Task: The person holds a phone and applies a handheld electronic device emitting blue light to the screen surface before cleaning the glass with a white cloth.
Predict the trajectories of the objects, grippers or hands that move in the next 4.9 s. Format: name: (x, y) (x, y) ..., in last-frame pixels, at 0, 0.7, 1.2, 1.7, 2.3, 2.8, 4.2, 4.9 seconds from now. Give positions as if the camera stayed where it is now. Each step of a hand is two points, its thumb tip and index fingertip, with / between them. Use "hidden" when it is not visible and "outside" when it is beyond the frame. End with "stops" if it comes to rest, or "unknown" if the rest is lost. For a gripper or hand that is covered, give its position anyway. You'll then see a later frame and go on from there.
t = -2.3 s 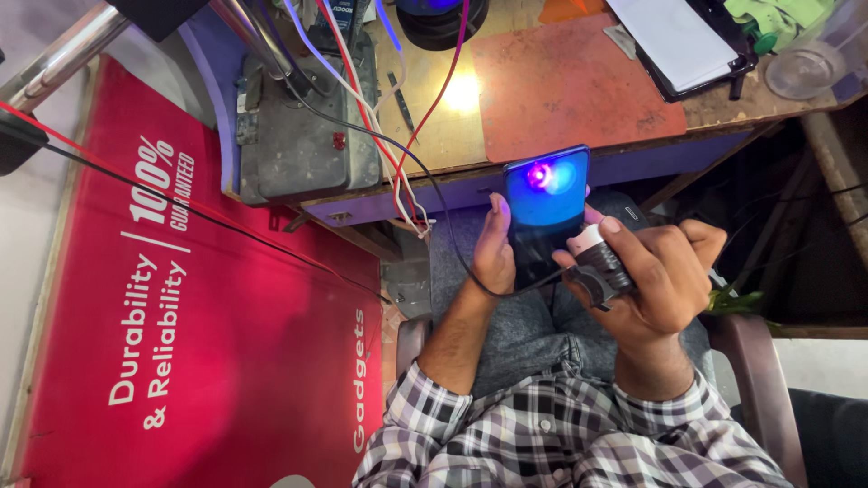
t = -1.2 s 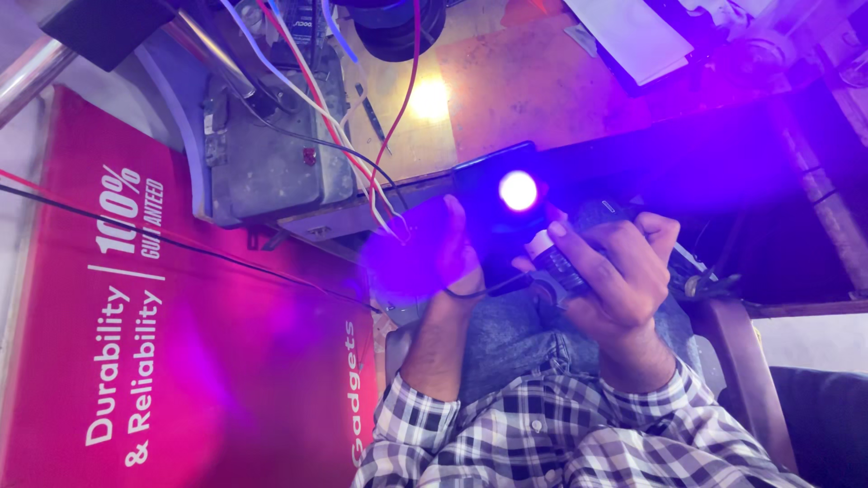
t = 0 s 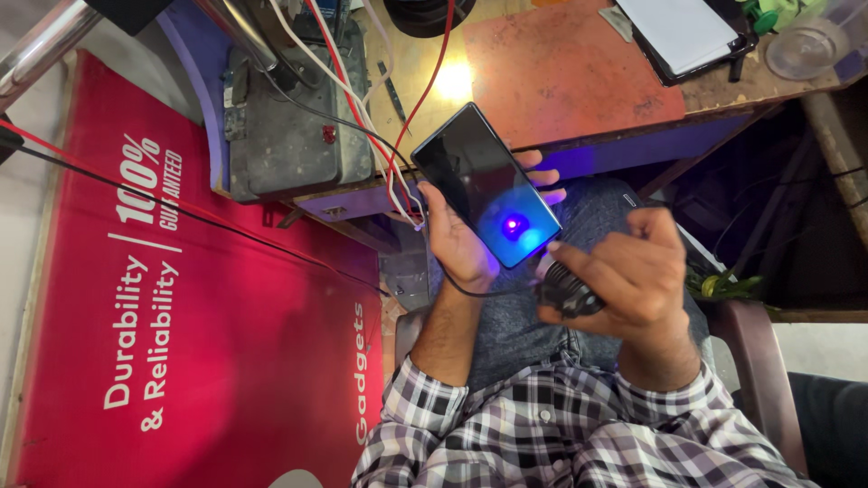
black smartphone: (486, 184) (559, 214) (540, 201) (494, 190) (549, 210) (549, 202) (561, 213) (505, 191)
black and silver corded UV lamp: (570, 286) (620, 261) (570, 291) (582, 283) (621, 267) (581, 280) (606, 270) (574, 295)
left hand: (415, 183)/(506, 149) (497, 197)/(584, 193) (467, 193)/(574, 176) (416, 190)/(513, 153) (481, 195)/(579, 185) (488, 195)/(578, 181) (501, 203)/(588, 194) (427, 187)/(526, 154)
right hand: (528, 302)/(557, 244) (567, 244)/(629, 221) (520, 304)/(561, 248) (539, 299)/(576, 242) (573, 249)/(631, 224) (532, 270)/(579, 240) (554, 266)/(614, 227) (531, 300)/(564, 258)

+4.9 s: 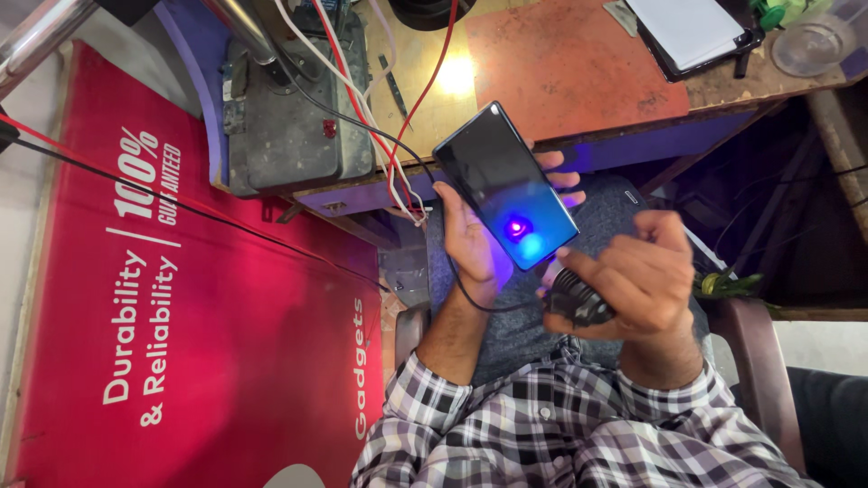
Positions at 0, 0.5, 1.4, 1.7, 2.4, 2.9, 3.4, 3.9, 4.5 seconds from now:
black smartphone: (506, 186) (539, 199) (539, 196) (524, 191) (486, 186) (487, 185) (489, 185) (493, 185) (516, 187)
black and silver corded UV lamp: (576, 291) (621, 260) (587, 273) (591, 261) (581, 290) (584, 274) (594, 258) (594, 259) (569, 289)
left hand: (428, 182)/(528, 148) (472, 187)/(573, 171) (477, 196)/(570, 169) (458, 192)/(552, 153) (410, 200)/(499, 142) (411, 200)/(505, 149) (415, 198)/(506, 143) (420, 198)/(513, 151) (447, 194)/(542, 151)
right hand: (533, 296)/(566, 254) (571, 242)/(632, 216) (535, 272)/(590, 231) (539, 254)/(594, 214) (546, 307)/(566, 251) (545, 294)/(576, 235) (554, 264)/(594, 217) (553, 252)/(593, 216) (529, 291)/(565, 246)

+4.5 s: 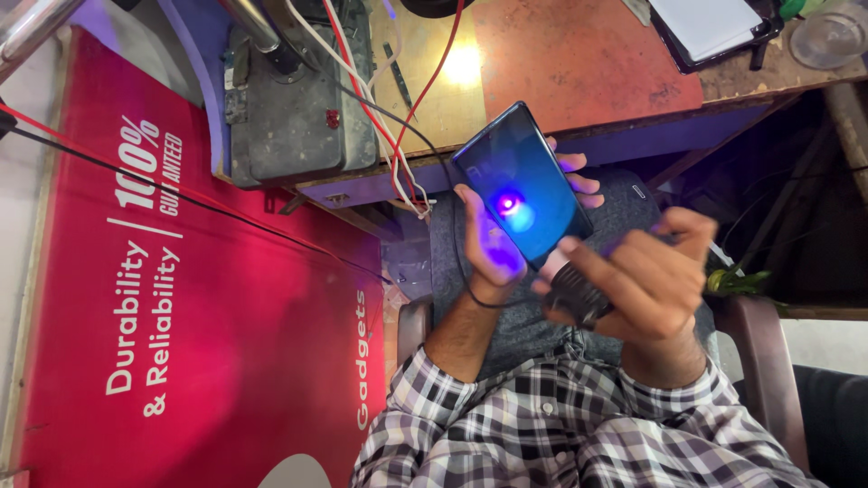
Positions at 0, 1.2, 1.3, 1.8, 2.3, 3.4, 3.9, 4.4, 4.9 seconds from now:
black smartphone: (522, 183) (566, 204) (567, 204) (573, 201) (559, 194) (543, 190) (588, 204) (529, 184) (501, 182)
black and silver corded UV lamp: (574, 287) (635, 262) (612, 277) (618, 266) (585, 275) (612, 254) (610, 265) (575, 292) (601, 261)
left hand: (451, 188)/(550, 146) (507, 206)/(596, 179) (505, 208)/(597, 183) (520, 213)/(605, 202) (489, 208)/(596, 189) (470, 185)/(573, 160) (537, 209)/(593, 212) (462, 191)/(557, 152) (423, 192)/(524, 149)
right hand: (533, 288)/(571, 244) (577, 252)/(651, 218) (562, 266)/(623, 234) (563, 264)/(628, 224) (537, 276)/(586, 235) (570, 246)/(620, 208) (557, 264)/(618, 224) (528, 303)/(566, 250) (552, 270)/(603, 228)

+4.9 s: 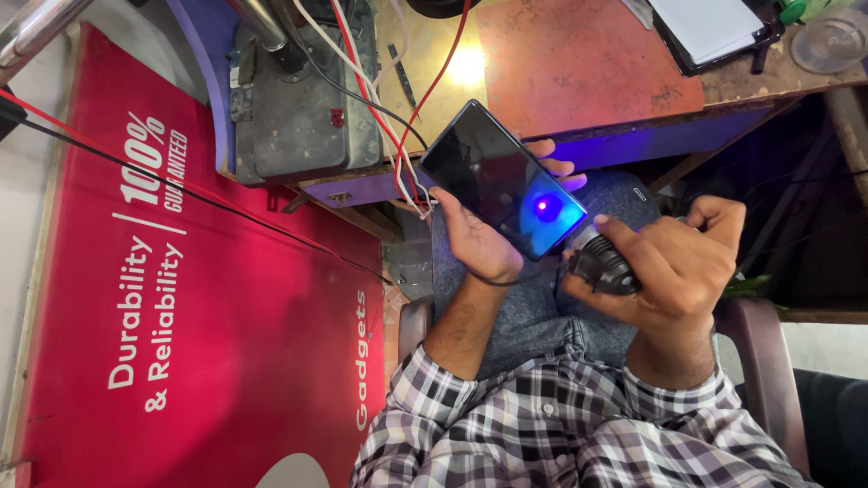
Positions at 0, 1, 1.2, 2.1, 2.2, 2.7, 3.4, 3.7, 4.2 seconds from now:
black smartphone: (503, 180) (580, 206) (556, 195) (510, 181) (526, 185) (576, 204) (513, 179) (497, 178) (544, 196)
black and silver corded UV lamp: (602, 260) (607, 283) (589, 292) (603, 268) (613, 270) (643, 277) (583, 301) (591, 284) (627, 270)
left hand: (425, 190)/(526, 148) (522, 206)/(611, 203) (495, 199)/(591, 171) (433, 191)/(533, 148) (453, 186)/(557, 153) (514, 207)/(610, 197) (440, 189)/(557, 160) (423, 189)/(521, 143) (469, 192)/(580, 166)
right hand: (554, 268)/(605, 227) (558, 281)/(614, 241) (539, 290)/(587, 251) (556, 276)/(605, 227) (571, 256)/(617, 224) (594, 263)/(654, 233) (542, 293)/(573, 262) (545, 285)/(589, 243) (579, 260)/(637, 228)

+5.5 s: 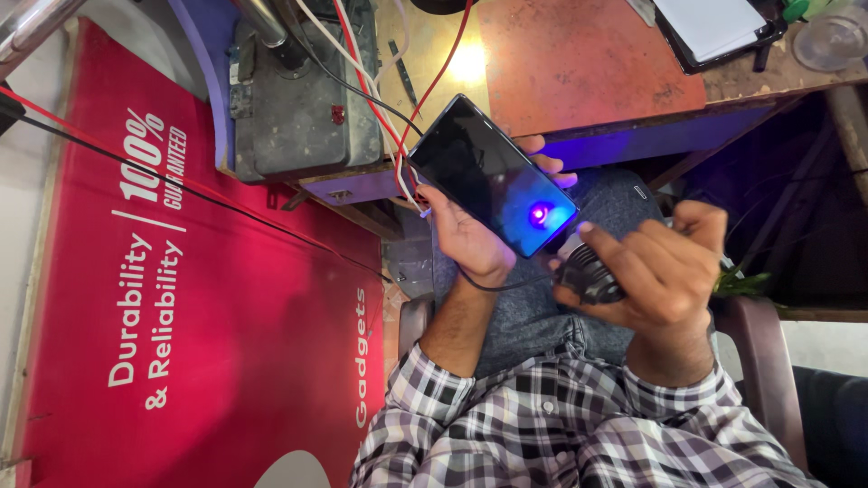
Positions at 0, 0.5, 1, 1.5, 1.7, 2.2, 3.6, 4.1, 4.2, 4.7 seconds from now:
black smartphone: (492, 176) (565, 203) (573, 198) (502, 176) (493, 175) (557, 197) (501, 178) (578, 202) (584, 205) (537, 185)
black and silver corded UV lamp: (589, 267) (647, 267) (598, 277) (566, 287) (582, 268) (639, 265) (606, 257) (657, 268) (642, 271) (571, 282)
left hand: (411, 189)/(503, 138) (486, 201)/(598, 180) (501, 199)/(606, 193) (420, 180)/(526, 146) (414, 185)/(509, 139) (483, 197)/(590, 172) (426, 182)/(527, 142) (518, 208)/(606, 196) (526, 217)/(607, 186) (470, 195)/(569, 157)
right hand: (546, 279)/(590, 228) (601, 240)/(664, 221) (547, 275)/(602, 237) (524, 299)/(558, 246) (539, 282)/(583, 229) (590, 244)/(656, 220) (560, 243)/(608, 216) (606, 252)/(671, 223) (590, 259)/(652, 225) (527, 300)/(562, 239)

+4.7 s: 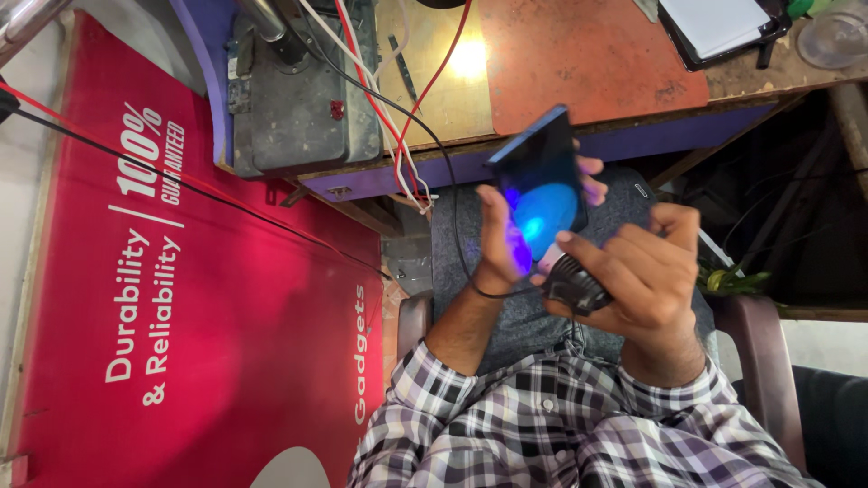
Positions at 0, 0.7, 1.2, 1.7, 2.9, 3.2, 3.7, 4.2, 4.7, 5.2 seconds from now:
black smartphone: (540, 182) (520, 178) (584, 200) (540, 182) (585, 197) (579, 197) (501, 172) (524, 179) (559, 191) (511, 175)
black and silver corded UV lamp: (574, 279) (606, 258) (640, 272) (577, 280) (647, 267) (607, 270) (569, 281) (605, 260) (656, 251) (629, 270)
left hand: (472, 192)/(572, 154) (444, 181)/(554, 146) (524, 205)/(610, 191) (472, 184)/(578, 153) (525, 202)/(610, 194) (518, 195)/(607, 196) (425, 181)/(533, 145) (446, 177)/(560, 148) (495, 197)/(592, 157) (433, 185)/(536, 137)
right hand: (529, 298)/(565, 236) (558, 267)/(607, 217) (588, 258)/(648, 226) (537, 297)/(572, 234) (598, 253)/(659, 220) (585, 263)/(614, 225) (537, 300)/(556, 235) (558, 272)/(604, 213) (598, 248)/(673, 212) (584, 261)/(642, 223)

